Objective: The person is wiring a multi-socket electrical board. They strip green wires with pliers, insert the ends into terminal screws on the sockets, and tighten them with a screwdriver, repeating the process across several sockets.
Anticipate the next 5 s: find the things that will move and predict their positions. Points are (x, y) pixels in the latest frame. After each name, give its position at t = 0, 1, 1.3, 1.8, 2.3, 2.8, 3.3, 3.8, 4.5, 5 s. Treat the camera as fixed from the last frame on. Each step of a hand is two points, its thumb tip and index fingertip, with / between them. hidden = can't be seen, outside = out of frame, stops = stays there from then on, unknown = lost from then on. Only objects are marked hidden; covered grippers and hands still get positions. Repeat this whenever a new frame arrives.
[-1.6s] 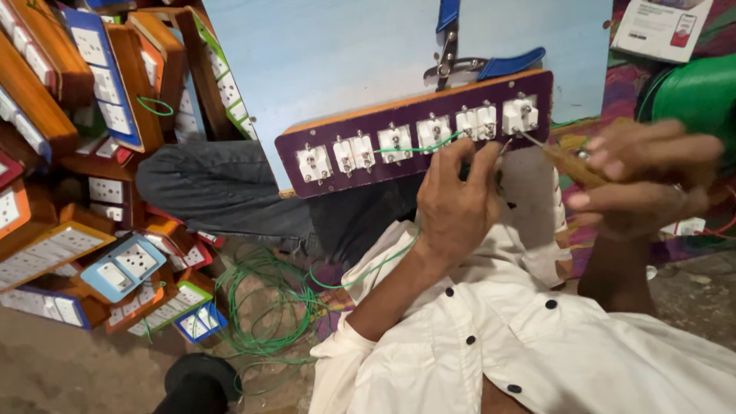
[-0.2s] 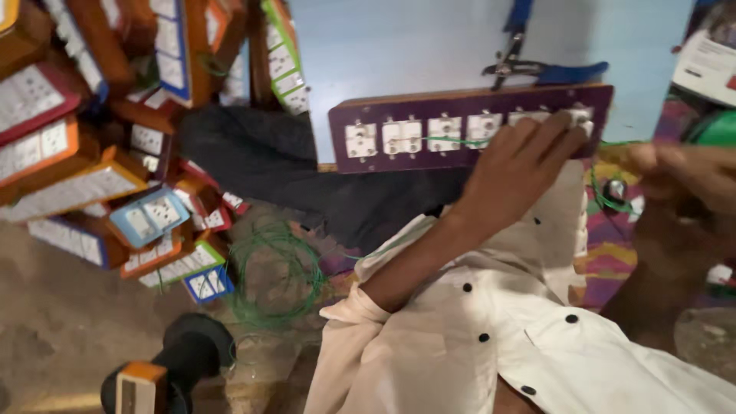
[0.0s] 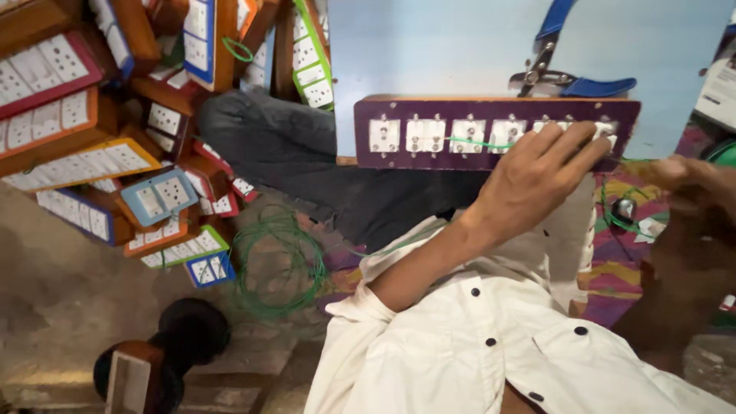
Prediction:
yellow-handled screwdriver: (644, 170) (463, 92) (463, 92) (463, 92) (463, 92) (463, 92) (463, 92) (463, 92) (552, 140) (621, 178)
blue-handled wire stripper pliers: (552, 69) (699, 62) (619, 211) (553, 203) (568, 224) (621, 197) (625, 181) (611, 35) (552, 56) (552, 56)
long coiled green wire: (279, 267) (303, 265) (322, 256) (322, 263) (325, 257) (322, 262) (279, 274) (273, 279) (305, 263) (322, 258)
left hand: (567, 158)/(601, 133) (593, 158)/(595, 135) (571, 167)/(572, 144) (557, 176)/(555, 158) (559, 203)/(557, 195) (598, 160)/(610, 144) (606, 172)/(596, 146) (584, 170)/(572, 156) (594, 141)/(557, 148) (562, 143)/(560, 144)
right hand: (691, 200)/(676, 177) (690, 63)/(694, 56) (622, 214)/(594, 196) (539, 206)/(539, 184) (557, 221)/(558, 201) (595, 190)/(645, 140) (604, 181)/(627, 151) (614, 69)/(617, 23) (686, 128)/(691, 109) (577, 161)/(586, 153)

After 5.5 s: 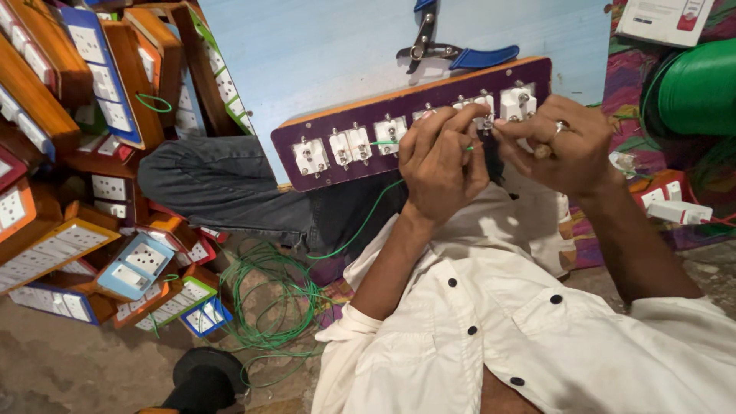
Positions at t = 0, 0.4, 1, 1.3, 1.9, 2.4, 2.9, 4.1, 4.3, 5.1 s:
yellow-handled screwdriver: (538, 147) (536, 149) (546, 134) (531, 128) (526, 145) (525, 145) (526, 147) (498, 150) (490, 150) (489, 151)
long coiled green wire: (271, 299) (269, 299) (262, 298) (260, 300) (260, 300) (254, 304) stops
left hand: (473, 131)/(471, 131) (473, 137)/(473, 138) (501, 136)/(472, 147) (491, 133)/(474, 137) (490, 135)/(473, 145) (482, 138)/(468, 142) (484, 137)/(466, 152) (470, 175)/(444, 173) (447, 177)/(446, 163) (451, 159)/(450, 130)
right hand: (492, 131)/(500, 126) (510, 117)/(505, 118) (595, 163)/(624, 139) (549, 149)/(555, 138) (547, 183)/(565, 170) (540, 178)/(557, 153) (545, 151)/(554, 142) (527, 174)/(529, 175) (517, 188)/(523, 183) (511, 165)/(513, 168)

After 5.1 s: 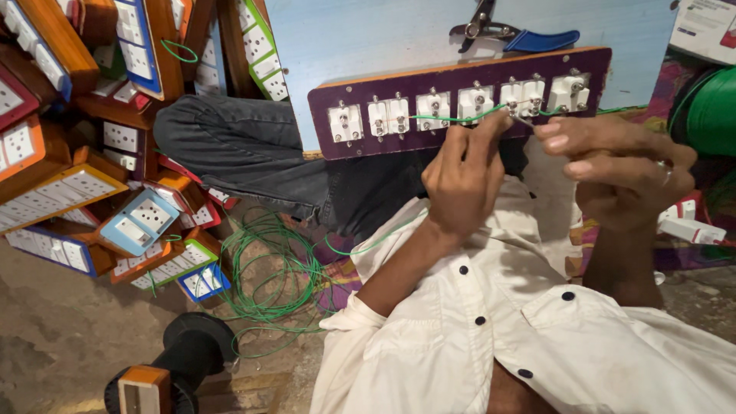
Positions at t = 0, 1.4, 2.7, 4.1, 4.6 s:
yellow-handled screwdriver: (546, 135) (580, 138) (573, 101) (408, 60) (408, 60)
blue-handled wire stripper pliers: (495, 28) (495, 28) (495, 28) hidden (477, 167)
long coiled green wire: (276, 271) (274, 276) (256, 287) (283, 277) (280, 274)
left hand: (493, 143)/(501, 110) (526, 128)/(499, 120) (524, 108)/(503, 98) (497, 146)/(486, 134) (452, 142)/(445, 126)
right hand: (568, 151)/(571, 154) (576, 162)/(593, 156) (573, 132)/(583, 94) unknown

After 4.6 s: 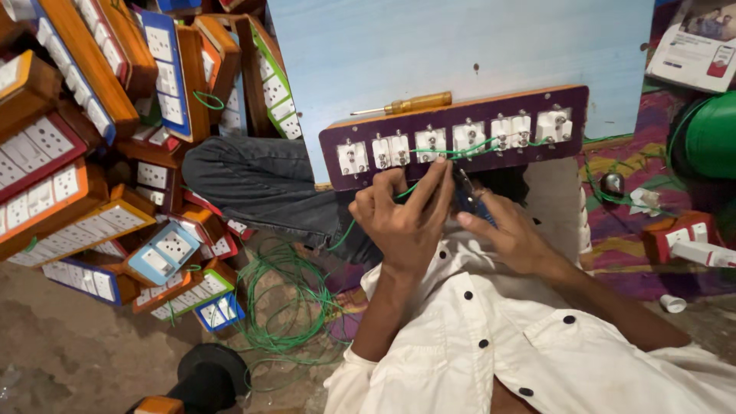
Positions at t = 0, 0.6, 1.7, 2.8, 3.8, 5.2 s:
yellow-handled screwdriver: (405, 106) (405, 106) (405, 106) (465, 89) (502, 170) (509, 171)
blue-handled wire stripper pliers: (474, 198) (489, 205) (553, 175) (477, 37) stops
left hand: (447, 175)/(439, 161) (454, 214)/(448, 195) (501, 154)/(496, 130) (471, 160)/(450, 152) (467, 157)/(452, 154) (449, 158)/(445, 159)
right hand: (466, 217)/(458, 191) (489, 222)/(495, 186) (550, 197)/(560, 149) (473, 88)/(478, 61) (506, 190)/(513, 177) (474, 156)/(480, 143)

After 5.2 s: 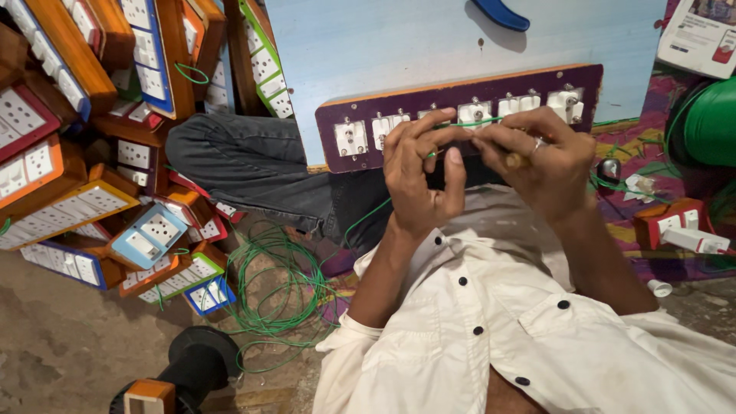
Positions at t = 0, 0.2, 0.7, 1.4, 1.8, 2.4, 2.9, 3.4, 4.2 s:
yellow-handled screwdriver: (514, 159) (518, 152) (515, 143) (499, 156) (495, 159) (499, 161) (489, 150) (457, 170) (455, 159)
long coiled green wire: (278, 285) (278, 284) (274, 287) (273, 291) (270, 294) (264, 292) (256, 299) (254, 307) (255, 299)
left hand: (453, 145)/(448, 146) (453, 155)/(445, 150) (461, 150)/(436, 164) (473, 146)/(443, 172) (455, 147)/(470, 139) (450, 158)/(466, 136) (439, 150)/(404, 171) (434, 151)/(409, 161) (416, 169)/(413, 151)
right hand: (477, 142)/(484, 129) (479, 142)/(484, 126) (490, 155)/(496, 105) (494, 174)/(498, 167) (516, 187)/(515, 174) (502, 185)/(520, 165) (509, 180)/(544, 135) (448, 203)/(466, 183) (479, 180)/(474, 177)

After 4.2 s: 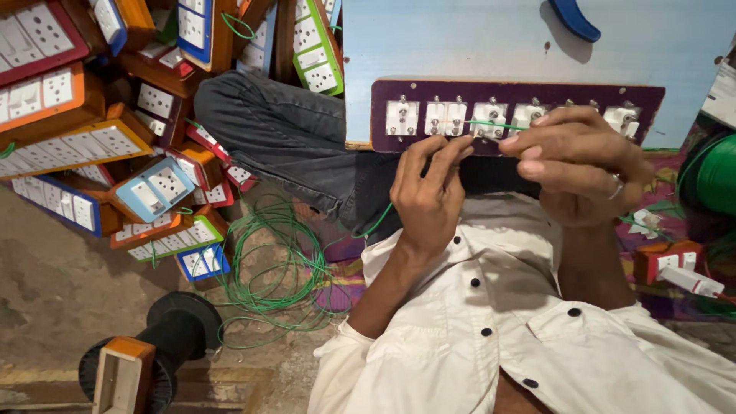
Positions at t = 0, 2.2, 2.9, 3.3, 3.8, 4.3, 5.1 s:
yellow-handled screwdriver: (512, 147) (474, 67) stops
blue-handled wire stripper pliers: (570, 17) (718, 15) (477, 180) (488, 200) (531, 156) (524, 153) (572, 35)
long coiled green wire: (276, 261) (293, 255) (288, 245) (289, 248) (288, 253) stops
left hand: (458, 157)/(464, 136) (491, 136)/(477, 113) (451, 156)/(444, 144) (482, 199)/(446, 197) (459, 138)/(460, 136) (469, 132)/(476, 123) (504, 135)/(451, 138)
right hand: (538, 169)/(532, 166) (635, 58)/(628, 21) (457, 193)/(465, 179) (477, 206)/(488, 183) (514, 168)/(547, 126) (516, 174)/(536, 109) (542, 80)/(595, 13)

